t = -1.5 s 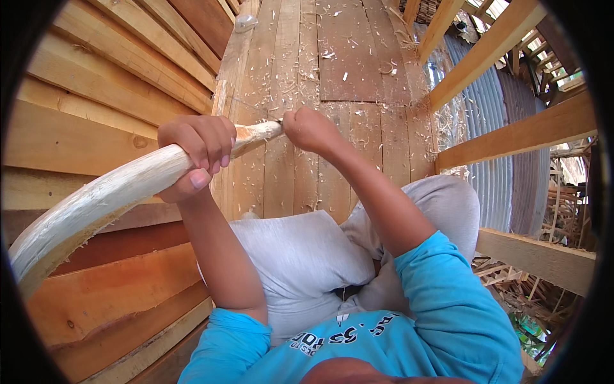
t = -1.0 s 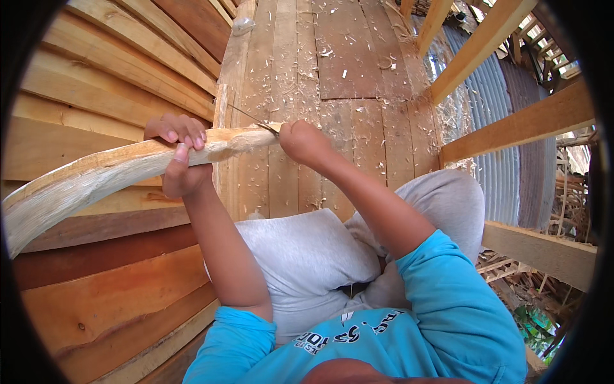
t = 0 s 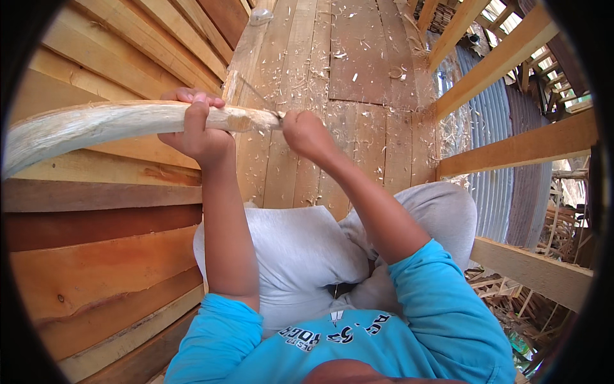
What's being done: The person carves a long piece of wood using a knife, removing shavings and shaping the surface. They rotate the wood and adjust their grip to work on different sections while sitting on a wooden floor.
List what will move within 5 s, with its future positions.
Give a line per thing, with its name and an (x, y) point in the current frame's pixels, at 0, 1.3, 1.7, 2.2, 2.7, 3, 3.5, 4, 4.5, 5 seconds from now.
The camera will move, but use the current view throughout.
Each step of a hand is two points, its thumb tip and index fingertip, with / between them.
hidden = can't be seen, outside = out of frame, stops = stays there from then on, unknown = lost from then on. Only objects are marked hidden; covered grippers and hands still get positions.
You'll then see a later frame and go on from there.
long pale curved piece of wood: (144, 117) (166, 115) (165, 113) (158, 120) (162, 115) (164, 110) (155, 120) (161, 107) (142, 112) (146, 102)
carving knife: (273, 112) (314, 121) (312, 123) (271, 118) (312, 120) (323, 120) (283, 119) (319, 113) (280, 112) (306, 110)
left hand: (199, 99)/(188, 99) (193, 102)/(183, 98) (192, 108)/(183, 101) (184, 99)/(174, 101) (189, 93)/(180, 94) (191, 94)/(181, 95) (186, 90)/(175, 95) (185, 66)/(162, 90) (190, 76)/(154, 96) (196, 76)/(165, 95)
right hand: (296, 114)/(296, 130) (311, 127)/(316, 135) (314, 131)/(317, 135) (298, 124)/(301, 136) (312, 126)/(316, 133) (319, 125)/(322, 131) (301, 120)/(303, 131) (319, 121)/(322, 129) (300, 118)/(301, 126) (310, 120)/(314, 126)

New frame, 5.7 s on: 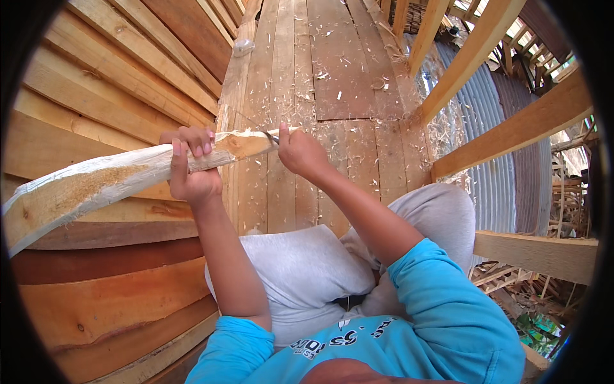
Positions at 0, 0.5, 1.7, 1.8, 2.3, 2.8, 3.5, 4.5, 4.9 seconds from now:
long pale curved piece of wood: (146, 167) (158, 167) (159, 180) (156, 185) (167, 174) (165, 131) (169, 122) (163, 142) (164, 145)
carving knife: (270, 136) (310, 132) (302, 133) (297, 137) (302, 133) (288, 137) (313, 134) (310, 145) (287, 141)
left hand: (178, 139)/(184, 145) (209, 156)/(203, 156) (211, 179)/(205, 172) (210, 178)/(205, 170) (210, 175)/(210, 155) (188, 140)/(188, 112) (182, 126)/(184, 108) (190, 117)/(178, 126) (183, 118)/(181, 125)
right hand: (293, 128)/(300, 148) (314, 130)/(316, 143) (310, 131)/(314, 143) (305, 131)/(311, 142) (313, 131)/(316, 141) (308, 142)/(311, 148) (313, 140)/(318, 146) (310, 149)/(314, 153) (303, 143)/(306, 152)

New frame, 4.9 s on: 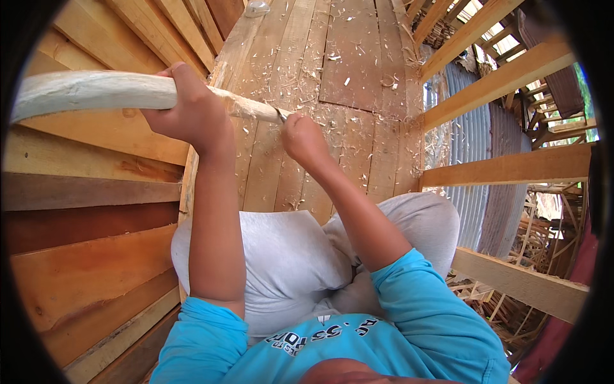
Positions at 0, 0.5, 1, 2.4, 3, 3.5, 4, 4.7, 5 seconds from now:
long pale curved piece of wood: (152, 91) (157, 82) (153, 80) (146, 111) (135, 115) (135, 112) (134, 121) stops
carving knife: (280, 115) (304, 112) (282, 102) (282, 96) (283, 100) (312, 102) (281, 101) (307, 98) (307, 110)
left hand: (182, 62)/(178, 71) (192, 49)/(171, 62) (199, 58)/(160, 68) (181, 91)/(175, 96) (182, 99)/(172, 105) (187, 98)/(176, 105) (184, 108)/(176, 110) (193, 112)/(183, 111) (192, 111)/(183, 111)
right hand: (298, 121)/(297, 131) (302, 118)/(301, 139) (292, 110)/(294, 132) (285, 108)/(288, 131) (289, 109)/(293, 129) (293, 107)/(295, 128) (283, 107)/(285, 131) (300, 107)/(305, 128) (303, 106)/(307, 126)

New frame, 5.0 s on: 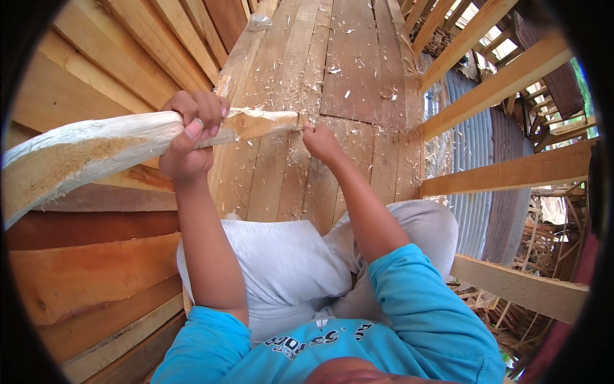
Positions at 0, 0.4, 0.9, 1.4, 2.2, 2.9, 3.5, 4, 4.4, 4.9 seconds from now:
long pale curved piece of wood: (144, 136) (141, 144) (138, 152) (135, 153) (107, 162) (97, 155) (103, 157) (103, 160) (97, 165) (94, 171)
carving knife: (300, 125) (276, 112) (284, 120) (299, 132) (301, 170) (285, 170) stops
bunch of wood shavings: hidden hidden hidden hidden hidden (311, 132) (306, 112) (279, 119) (263, 112) (288, 132)
left hand: (194, 130)/(186, 129) (196, 135)/(186, 133) (200, 142)/(189, 135) (171, 150)/(164, 145) (141, 143)/(133, 147) (143, 131)/(137, 136) (138, 134)/(134, 139) (131, 141)/(127, 146) (120, 150)/(117, 154) (118, 151)/(116, 158)
right hand: (300, 121)/(305, 139) (288, 122)/(292, 140) (298, 122)/(302, 140) (305, 138)/(314, 145) (327, 170)/(328, 165) (307, 148)/(319, 130) (306, 97)/(306, 81) (279, 118)/(281, 113) (261, 115)/(264, 101) (292, 125)/(290, 114)

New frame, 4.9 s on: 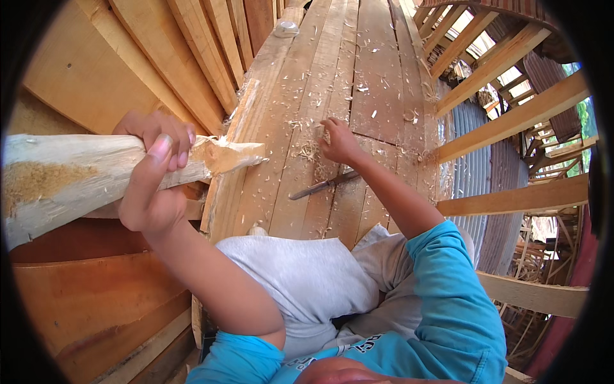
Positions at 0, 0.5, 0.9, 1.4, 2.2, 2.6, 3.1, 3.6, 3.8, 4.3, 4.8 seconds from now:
long pale curved piece of wood: (120, 168) (116, 161) (114, 160) (116, 160) (105, 161) (105, 159) (105, 162) (116, 159) (128, 160) (135, 158) (133, 156)
bunch of wood shavings: (315, 146) (310, 148) (304, 148) (296, 144) (287, 107) hidden hidden hidden hidden hidden hidden
left hand: (161, 146)/(153, 154) (161, 142)/(154, 149) (158, 142)/(154, 145) (157, 140)/(152, 144) (153, 139)/(148, 143) (153, 140)/(148, 144) (152, 140)/(146, 148) (150, 142)/(146, 146) (149, 141)/(144, 146) (147, 136)/(139, 146) (150, 133)/(144, 138)
right hand: (320, 140)/(318, 128) (316, 152)/(330, 128) (308, 163)/(306, 153) (300, 161)/(296, 151) (281, 96)/(283, 92) (256, 79)/(259, 75) (253, 91)/(254, 87) (241, 94)/(245, 93) (301, 107)/(306, 99) (416, 153)/(432, 155) (342, 152)/(343, 146)

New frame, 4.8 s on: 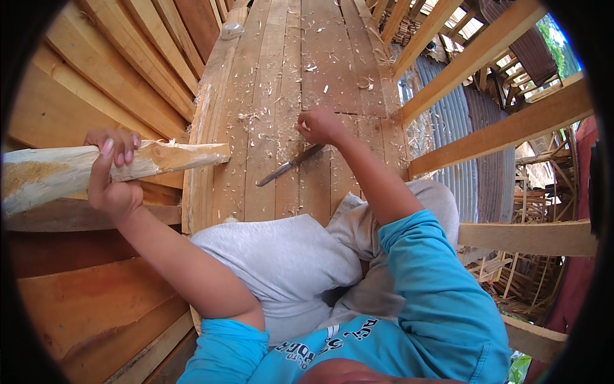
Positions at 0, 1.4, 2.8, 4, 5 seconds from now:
long pale curved piece of wood: (101, 165) (91, 166) stops
bunch of wood shavings: hidden (279, 159) (271, 128) (261, 132) (237, 139)
right hand: (304, 131)/(305, 125) (300, 188)/(278, 172) (268, 103)/(276, 88) (268, 148)/(260, 104) (232, 112)/(247, 96)

